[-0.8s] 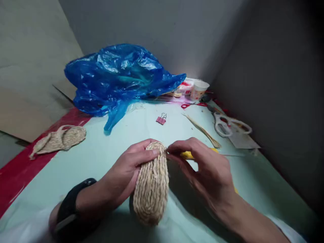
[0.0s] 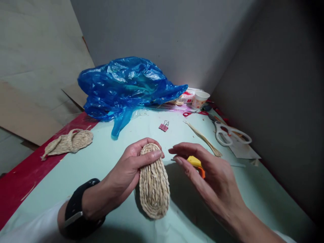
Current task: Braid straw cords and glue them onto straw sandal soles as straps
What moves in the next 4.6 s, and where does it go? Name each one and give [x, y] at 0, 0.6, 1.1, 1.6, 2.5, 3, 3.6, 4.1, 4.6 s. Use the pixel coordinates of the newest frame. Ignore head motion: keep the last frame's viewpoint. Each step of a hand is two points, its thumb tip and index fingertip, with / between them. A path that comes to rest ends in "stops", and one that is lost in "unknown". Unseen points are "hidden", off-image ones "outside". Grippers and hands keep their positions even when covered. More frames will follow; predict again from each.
oval woven straw sole without straps: [154, 182] [168, 166] [169, 164] [170, 149] [168, 168] [142, 189] [139, 198] [134, 225] [147, 192]
left hand: [164, 151]/[162, 150] [157, 144]/[158, 144] [160, 143]/[165, 148] [162, 144]/[167, 151] [147, 131]/[165, 133] [146, 165]/[156, 158] [148, 188]/[151, 166] [133, 180]/[152, 169] [63, 168]/[61, 162]
right hand: [178, 160]/[174, 152] [180, 160]/[171, 156] [182, 155]/[170, 153] [192, 141]/[182, 133] [175, 150]/[172, 146] [181, 148]/[170, 138] unknown

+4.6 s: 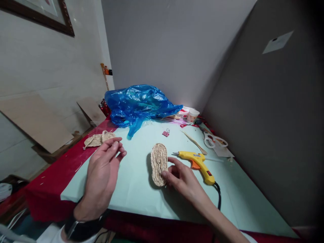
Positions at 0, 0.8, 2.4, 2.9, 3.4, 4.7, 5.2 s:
oval woven straw sole without straps: [159, 165] [154, 162] [154, 162] [148, 159] [152, 147] [185, 145] [178, 135]
left hand: [121, 142]/[120, 139] [172, 173]/[170, 195] unknown
right hand: [162, 171]/[162, 162] [188, 187]/[180, 170] [193, 215]/[182, 212] [154, 183]/[148, 162] [162, 169]/[162, 148] [188, 114]/[178, 109] [188, 108]/[184, 105]

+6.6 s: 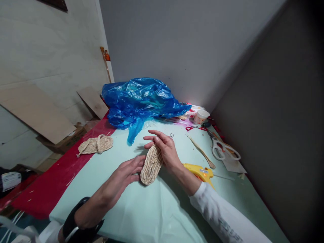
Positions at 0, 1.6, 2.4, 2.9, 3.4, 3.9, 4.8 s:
oval woven straw sole without straps: [152, 164] [142, 158] stops
long pale straw husk strip: [202, 152] [202, 152] [199, 143] [183, 134] [194, 120] [197, 125] [176, 140]
left hand: [142, 157]/[149, 157] [111, 96]/[112, 97] [137, 122]/[142, 122] [173, 126]/[173, 122] [185, 125]/[178, 132] [188, 136]/[179, 141] [184, 134]/[182, 128]
right hand: [154, 136]/[147, 132] [209, 189]/[212, 173] [203, 148]/[205, 149] [189, 134]/[188, 141] [204, 114]/[203, 111] [207, 117]/[207, 108] [182, 130]/[187, 121]

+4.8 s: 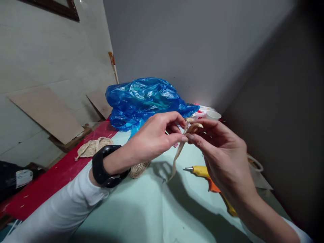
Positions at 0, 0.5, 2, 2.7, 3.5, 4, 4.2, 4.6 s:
long pale straw husk strip: [180, 148] [182, 150] [186, 156] [190, 147] [159, 140] [148, 154] [148, 156] [147, 151]
left hand: [191, 140]/[188, 132] [193, 137]/[185, 131] [192, 143]/[188, 149] [189, 151]/[184, 156] [145, 142]/[145, 145] unknown
right hand: [188, 135]/[194, 124] [186, 132]/[189, 128] [194, 131]/[189, 130] [203, 126]/[204, 129] [183, 140]/[186, 141] [164, 160]/[165, 162] [161, 161]/[162, 162] [159, 154]/[161, 154]

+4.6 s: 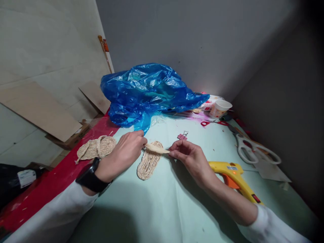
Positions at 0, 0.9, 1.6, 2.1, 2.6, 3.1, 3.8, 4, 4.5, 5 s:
long pale straw husk strip: [156, 149] [157, 150] [159, 147] [171, 147] [172, 145] [218, 146] [213, 159] [213, 157] [213, 158] [209, 158]
left hand: [141, 143]/[143, 151] [150, 143]/[149, 141] [147, 138]/[149, 140] [151, 136]/[149, 140] [152, 136]/[145, 145] [219, 147]/[211, 153] [223, 139]/[214, 141] [220, 140]/[212, 142] [221, 149]/[212, 143] [219, 151]/[211, 143]
right hand: [170, 152]/[171, 151] [165, 157]/[164, 158] [171, 158]/[170, 159] [195, 155]/[193, 160] [201, 149]/[199, 158] [222, 141]/[218, 152] [219, 143]/[214, 148] [219, 141]/[215, 146] [217, 143]/[215, 145] [212, 147]/[210, 149]

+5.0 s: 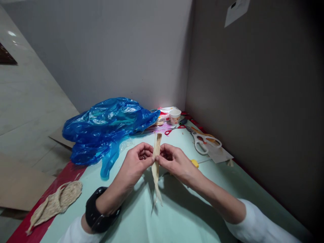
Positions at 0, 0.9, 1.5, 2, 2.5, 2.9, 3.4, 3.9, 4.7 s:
long pale straw husk strip: [155, 167] [154, 162] [129, 144] [129, 146] [134, 148] [134, 150] [138, 154] [146, 166] [146, 165]
left hand: [159, 159]/[154, 154] [155, 151]/[151, 144] [132, 137]/[123, 119] [136, 141]/[127, 121] [135, 142]/[132, 124] [135, 141]/[135, 124] [136, 145]/[138, 126] [148, 153]/[148, 129] [151, 146]/[147, 126]
right hand: [155, 157]/[157, 159] [159, 150]/[159, 150] [170, 138]/[172, 142] [230, 152]/[237, 163] [293, 223]/[276, 228] [312, 220]/outside unknown

